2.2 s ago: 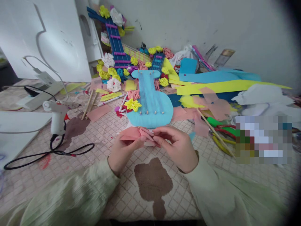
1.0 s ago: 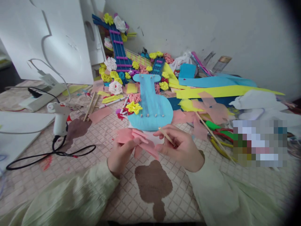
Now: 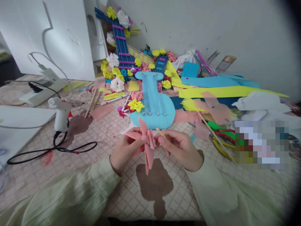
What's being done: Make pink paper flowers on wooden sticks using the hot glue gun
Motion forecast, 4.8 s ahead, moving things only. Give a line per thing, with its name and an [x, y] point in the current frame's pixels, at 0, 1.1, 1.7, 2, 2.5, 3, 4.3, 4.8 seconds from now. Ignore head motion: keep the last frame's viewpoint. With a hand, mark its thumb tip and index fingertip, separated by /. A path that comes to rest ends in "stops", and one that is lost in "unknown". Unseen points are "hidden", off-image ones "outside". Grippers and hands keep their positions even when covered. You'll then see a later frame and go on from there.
pink paper flower: [147, 142] [146, 146] [146, 146] [147, 146] [147, 144] [148, 144] [153, 151] [155, 135]
short wooden stick: [162, 134] [160, 143] [162, 147] [165, 144] [167, 141] [171, 134] [160, 133] [176, 117]
left hand: [147, 136]/[148, 135] [150, 140]/[150, 141] [149, 140]/[150, 144] [148, 140]/[149, 142] [149, 142]/[150, 140] [149, 146]/[150, 141] [155, 149]/[152, 144] [162, 139]/[160, 132]
right hand: [159, 140]/[154, 141] [154, 153]/[151, 145] [153, 153]/[150, 137] [157, 148]/[154, 143] [158, 143]/[156, 140] [169, 137]/[164, 131] [156, 142]/[156, 137] [168, 145]/[162, 124]

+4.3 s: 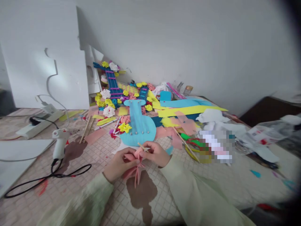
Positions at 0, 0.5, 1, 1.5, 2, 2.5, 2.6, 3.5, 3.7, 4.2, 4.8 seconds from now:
pink paper flower: [138, 162] [136, 148] [136, 157] [140, 162] [135, 165] [135, 167] [135, 167] [139, 167] [139, 172] stops
short wooden stick: [142, 148] [147, 135] [144, 153] [148, 151] [144, 156] [142, 158] [142, 157] [147, 148] [138, 151] [138, 143] [203, 121]
left hand: [140, 160]/[138, 158] [140, 150]/[140, 146] [134, 160]/[138, 152] [139, 168]/[142, 155] [134, 159]/[137, 159] [110, 135]/[111, 135] [93, 127]/[94, 131] [134, 166]/[139, 161] [136, 167]/[139, 165] [137, 167]/[138, 168] [133, 164]/[135, 166]
right hand: [139, 154]/[140, 151] [142, 152]/[140, 140] [141, 159]/[140, 156] [143, 158]/[142, 155] [142, 170]/[138, 161] [137, 160]/[137, 162] [138, 159]/[138, 160] [140, 149]/[139, 150] [131, 155]/[131, 154] [132, 149]/[133, 153] [197, 121]/[197, 129]

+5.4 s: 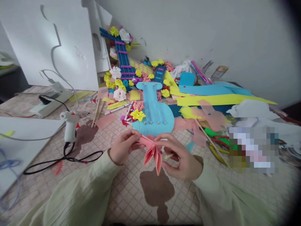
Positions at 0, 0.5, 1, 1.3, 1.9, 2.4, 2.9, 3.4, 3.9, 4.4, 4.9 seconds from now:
pink paper flower: [153, 149] [156, 147] [154, 160] [153, 164] [152, 153] [151, 150] [151, 151] [151, 152] [149, 155] [149, 160] [151, 163]
short wooden stick: [168, 156] [170, 150] [171, 160] [173, 165] [169, 150] [170, 146] [160, 144] [156, 148] [154, 149] [152, 148] [157, 150]
left hand: [143, 134]/[139, 136] [146, 149]/[147, 133] [155, 165]/[160, 153] [156, 171]/[155, 162] [159, 160]/[156, 158] [156, 153]/[150, 153] [154, 151]/[149, 152] [155, 153]/[157, 147] [154, 153]/[155, 150] [154, 152]/[154, 149] [155, 157]/[158, 149]
right hand: [162, 163]/[154, 144] [158, 155]/[158, 144] [159, 159]/[157, 152] [159, 172]/[159, 161] [159, 155]/[164, 159] [157, 152]/[161, 154] [167, 147]/[158, 140] [163, 150]/[158, 144] [165, 152]/[156, 148] [162, 152]/[155, 150] [159, 151]/[158, 147]

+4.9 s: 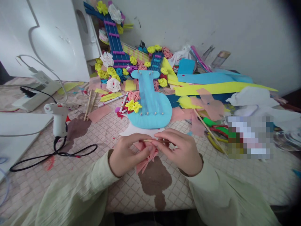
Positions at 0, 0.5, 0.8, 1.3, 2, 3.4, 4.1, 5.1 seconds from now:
pink paper flower: [147, 154] [146, 151] [144, 149] [145, 148] [144, 147] [141, 143] [142, 138] [141, 148]
left hand: [151, 148]/[154, 140] [148, 143]/[152, 139] [149, 143]/[151, 138] [149, 142]/[150, 140] [146, 139]/[147, 139] [142, 132]/[145, 139] [147, 140]/[147, 143] [145, 135]/[146, 142]
right hand: [156, 141]/[154, 138] [156, 141]/[153, 136] [158, 140]/[154, 134] [157, 140]/[153, 133] [155, 142]/[154, 138] [155, 142]/[157, 145] [156, 141]/[158, 141] [151, 143]/[153, 144]

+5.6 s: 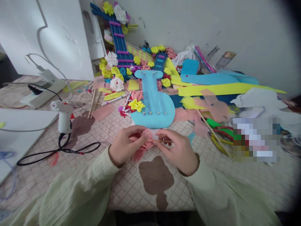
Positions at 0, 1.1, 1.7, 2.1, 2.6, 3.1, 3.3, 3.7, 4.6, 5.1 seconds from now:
short wooden stick: [160, 141] [161, 141] [160, 138] [158, 136] [158, 134] [156, 135] [158, 135] stops
white hot glue gun: [64, 114] [64, 114] [64, 114] [64, 114] [61, 113] [104, 203] [139, 194] [142, 175] [141, 172] [138, 171]
left hand: [149, 136]/[150, 134] [148, 136]/[149, 129] [146, 133]/[147, 126] [87, 131]/[83, 121] [74, 118]/[70, 124] [87, 211]/[94, 179] [115, 196]/[129, 180] [119, 186]/[132, 172] [118, 185]/[130, 173] [117, 181]/[127, 170]
right hand: [155, 141]/[156, 138] [156, 141]/[157, 139] [157, 139]/[153, 138] [159, 138]/[155, 137] stops

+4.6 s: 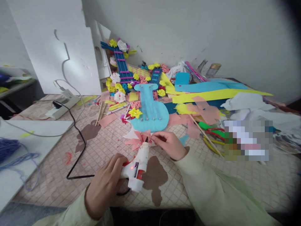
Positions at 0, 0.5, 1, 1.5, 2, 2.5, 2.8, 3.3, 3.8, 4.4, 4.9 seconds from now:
short wooden stick: [153, 137] [153, 137] [153, 137] [151, 138] [151, 138] [151, 138] [150, 137] [150, 137] [148, 139] [148, 140] [148, 142]
white hot glue gun: [137, 167] [134, 166] [134, 164] [60, 134] [77, 119] stops
left hand: [118, 178]/[128, 168] [117, 175]/[126, 166] [115, 174]/[125, 164] [80, 138]/[79, 134] [87, 124]/[81, 127] [116, 153]/[115, 140] [148, 144]/[147, 143] [144, 142]/[146, 144] [142, 143]/[146, 142] [141, 144]/[145, 144] [144, 145]/[146, 143]
right hand: [152, 137]/[150, 140] [152, 137]/[150, 140] [152, 137]/[150, 141] [152, 139]/[150, 141] [152, 139]/[150, 142] [152, 138]/[151, 142] [153, 137]/[152, 142] [152, 138]/[151, 140] [151, 140]/[150, 141] [150, 141]/[150, 141] [151, 143]/[153, 146]

